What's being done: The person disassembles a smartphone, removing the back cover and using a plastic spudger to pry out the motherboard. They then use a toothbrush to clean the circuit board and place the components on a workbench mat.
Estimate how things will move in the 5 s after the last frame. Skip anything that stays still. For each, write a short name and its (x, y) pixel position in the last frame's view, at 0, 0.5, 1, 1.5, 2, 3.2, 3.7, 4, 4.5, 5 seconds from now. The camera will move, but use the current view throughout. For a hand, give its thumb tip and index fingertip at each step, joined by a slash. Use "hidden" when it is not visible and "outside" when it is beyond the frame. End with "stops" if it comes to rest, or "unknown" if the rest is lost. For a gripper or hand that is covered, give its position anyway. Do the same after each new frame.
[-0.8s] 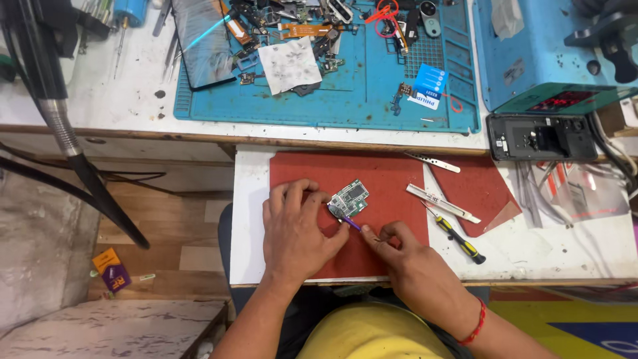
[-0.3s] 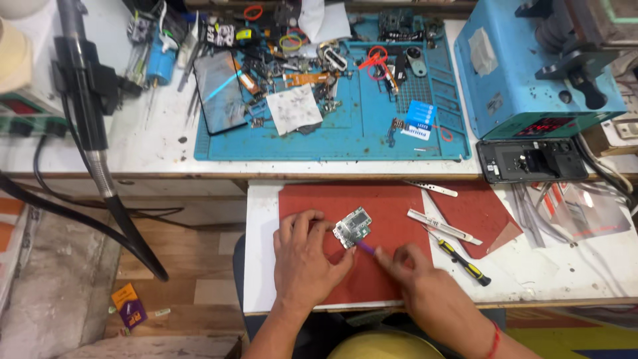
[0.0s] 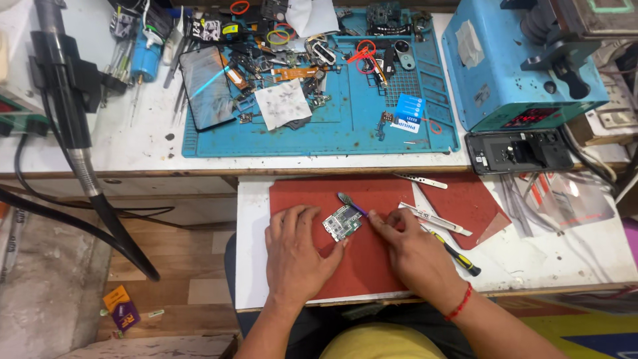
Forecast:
purple toothbrush: (360, 210) (353, 241) (343, 238) (353, 242) (368, 227) (362, 246) (350, 244) (366, 232) (363, 229) (360, 235)
right hand: (390, 252)/(364, 223) (390, 260)/(363, 231) (390, 267)/(357, 236) (393, 266)/(365, 233) (401, 261)/(375, 228) (410, 276)/(376, 242) (392, 262)/(363, 234) (398, 261)/(369, 232) (393, 262)/(367, 234) (397, 259)/(372, 228)

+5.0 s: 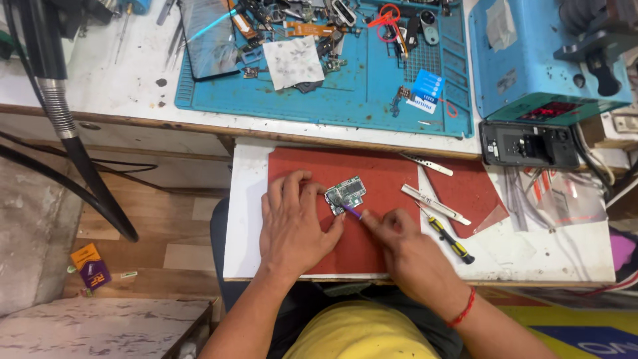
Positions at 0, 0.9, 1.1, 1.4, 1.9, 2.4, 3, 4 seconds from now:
purple toothbrush: (355, 212) (352, 220) (356, 207) (363, 191) (361, 202) (360, 211) (364, 213) (365, 194)

